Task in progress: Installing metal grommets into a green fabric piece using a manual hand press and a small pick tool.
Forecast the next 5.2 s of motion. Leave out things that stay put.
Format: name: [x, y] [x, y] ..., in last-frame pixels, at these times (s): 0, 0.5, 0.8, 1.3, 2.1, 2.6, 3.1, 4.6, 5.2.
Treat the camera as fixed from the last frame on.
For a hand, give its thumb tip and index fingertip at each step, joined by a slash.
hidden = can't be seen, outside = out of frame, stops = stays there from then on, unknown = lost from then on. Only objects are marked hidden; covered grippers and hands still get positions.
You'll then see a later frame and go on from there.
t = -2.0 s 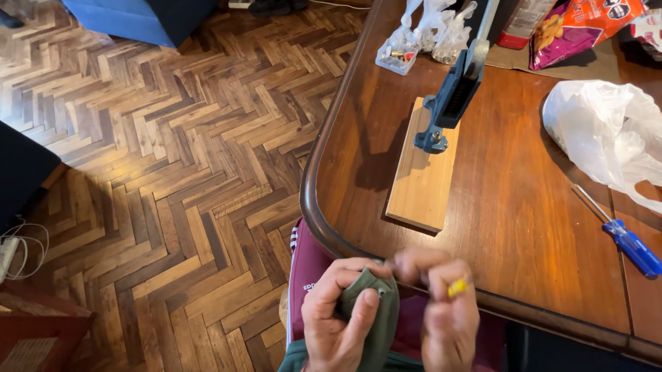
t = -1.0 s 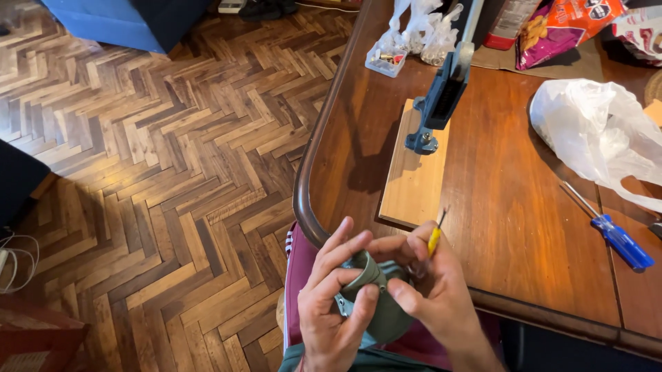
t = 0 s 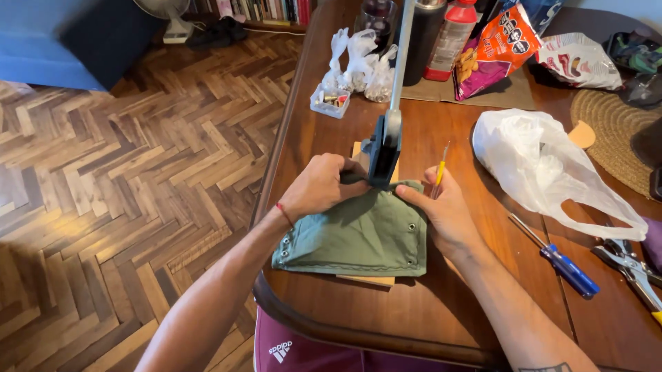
green fabric piece with grommets: [357, 236] [357, 234] [365, 235] [368, 239] [371, 231] [370, 227] [371, 229] [430, 304] [437, 277]
yellow-handled pick tool: [440, 174] [429, 175] [442, 190] [452, 192] stops
blue hand press with lever: [387, 145] [387, 145] [387, 145] [387, 145] [372, 157] [372, 150] [371, 144] [364, 160] [364, 160]
left hand: [370, 187]/[368, 182] [369, 188]/[372, 172] [372, 193]/[367, 186] [381, 195]/[372, 193] [381, 197]/[380, 188] [385, 200]/[387, 188] [383, 197]/[378, 173] [391, 282]/[378, 278] [381, 289]/[399, 296]
right hand: [396, 189]/[428, 180] [389, 196]/[420, 185] [428, 187]/[446, 196] [452, 112]/[452, 99] [487, 139]/[488, 176] unknown

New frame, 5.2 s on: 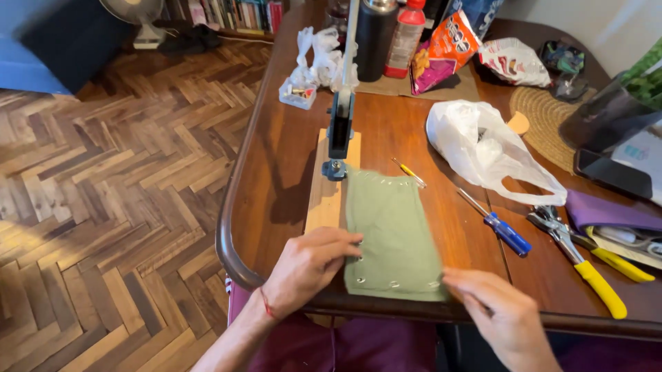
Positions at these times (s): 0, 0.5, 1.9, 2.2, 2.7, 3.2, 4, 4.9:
yellow-handled pick tool: [409, 172] [409, 172] [447, 283] [442, 279] [438, 274] [440, 271] [436, 280] hidden
left hand: [342, 252]/[358, 256] [328, 260]/[339, 254] [415, 246]/[426, 257] [411, 246]/[426, 257] [426, 255]/[427, 258] [431, 258]/[423, 257] [434, 258]/[431, 260] [429, 266]/[447, 250]
right hand: [464, 295]/[447, 281] [430, 187]/[432, 168] [461, 304]/[466, 302] [456, 303]/[459, 302] [442, 290]/[450, 284] [446, 287]/[451, 282] [440, 299]/[447, 291] unknown

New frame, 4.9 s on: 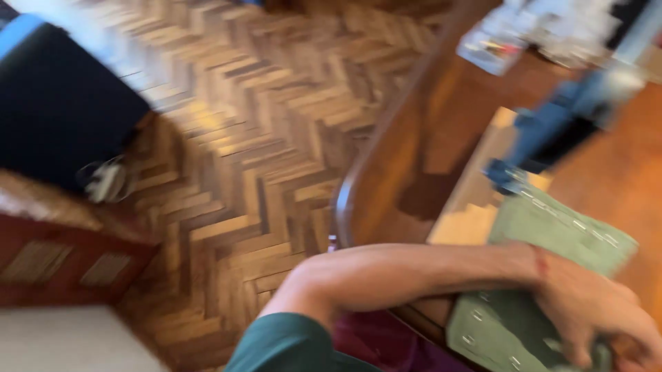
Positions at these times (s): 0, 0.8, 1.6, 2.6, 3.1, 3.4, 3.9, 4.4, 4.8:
green fabric piece with grommets: [528, 289] [536, 298] [545, 287] [548, 286] [547, 285] [550, 282] [545, 280] [547, 282] [539, 279]
left hand: [576, 358]/[628, 363] [587, 363]/outside [605, 356]/[625, 365] [611, 361]/outside [596, 356]/[626, 369] [604, 359]/outside [597, 356]/[618, 364] [604, 362]/outside outside

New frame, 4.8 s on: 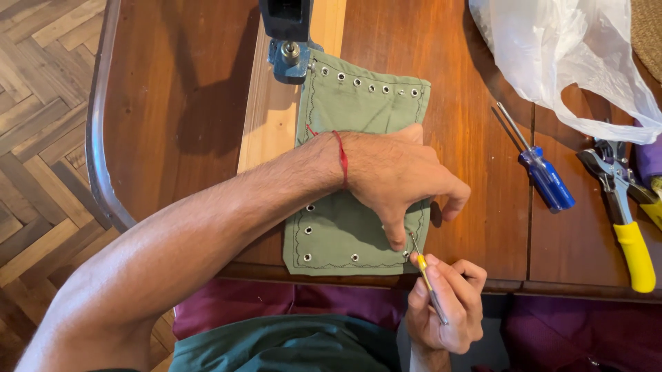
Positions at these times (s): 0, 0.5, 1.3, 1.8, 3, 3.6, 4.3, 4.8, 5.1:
green fabric piece with grommets: [358, 169] [364, 171] [361, 170] [363, 170] [359, 188] [356, 198] [356, 198] [358, 209] [354, 205]
yellow-handled pick tool: [423, 267] [412, 274] [410, 269] [418, 275] [436, 257] [430, 247] [420, 238] [415, 233] [423, 247]
left hand: [399, 253]/[442, 215] [398, 297]/[401, 279] [392, 291]/[400, 279] [394, 292]/[404, 279] [420, 186]/[421, 196] [412, 213]/[414, 203] [409, 212]/[411, 206] [417, 215]/[423, 211] [406, 207]/[433, 203]
right hand: [422, 277]/[431, 273] [406, 282]/[416, 281] [411, 277]/[415, 274] [415, 289]/[428, 281] [434, 259]/[444, 251] [429, 251]/[434, 245] unknown

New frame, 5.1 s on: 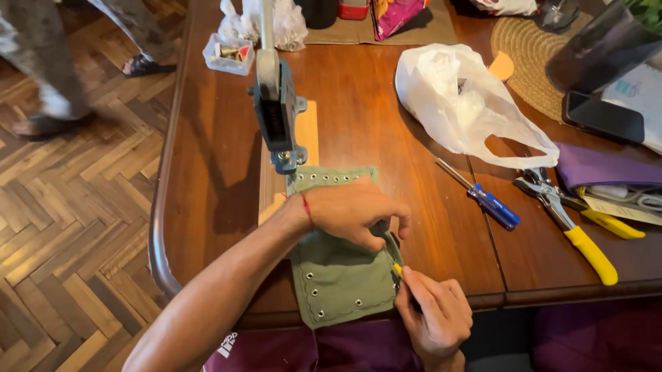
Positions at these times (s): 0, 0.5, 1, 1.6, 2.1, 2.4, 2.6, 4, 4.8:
left hand: [381, 244]/[402, 237] [377, 242]/[395, 232] [374, 254]/[396, 241] [381, 246]/[388, 245] [387, 247]/[400, 245] [380, 270]/[403, 237] [386, 270]/[411, 239] [384, 288]/[411, 252] [375, 269]/[393, 231]
right hand: [402, 275]/[404, 271] [403, 272]/[404, 275] [402, 276]/[407, 278] [408, 280]/[412, 282] [407, 274]/[408, 280] [402, 280]/[409, 285] [401, 281]/[410, 284] [404, 284]/[413, 281] [399, 280]/[404, 284]

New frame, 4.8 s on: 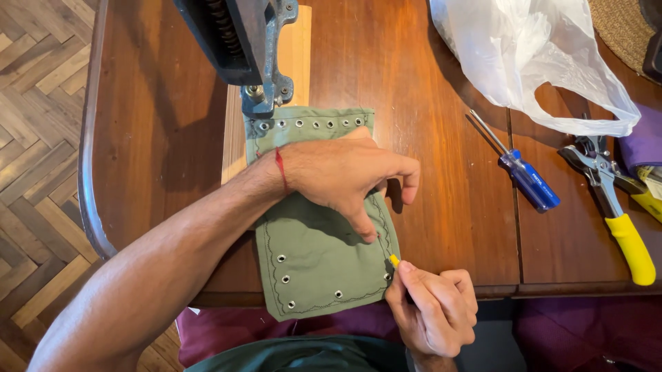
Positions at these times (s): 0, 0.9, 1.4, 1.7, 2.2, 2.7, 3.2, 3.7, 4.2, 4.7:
green fabric piece with grommets: [321, 215] [326, 217] [328, 218] [329, 217] [331, 217] [332, 225] [331, 220] [351, 222] [402, 267] [336, 280]
yellow-handled pick tool: [395, 261] [395, 259] [394, 257] [394, 254] [399, 257] [581, 50] [580, 58] [579, 69] stops
left hand: [371, 246]/[399, 202] [378, 253]/[411, 216] [383, 254]/[417, 218] [383, 256]/[417, 218] [382, 257]/[415, 222] [391, 234]/[399, 216] [387, 225]/[388, 203] [409, 205]/[395, 194] [362, 223]/[380, 190] [348, 232]/[370, 200]
right hand: [399, 260]/[405, 269] [393, 265]/[402, 267] [392, 261]/[401, 266] [392, 259]/[400, 262] [400, 263]/[407, 261] [580, 65]/[590, 65] [511, 28]/[506, 31] [560, 34]/[596, 20] [491, 277]/[523, 258] [449, 265]/[460, 264]

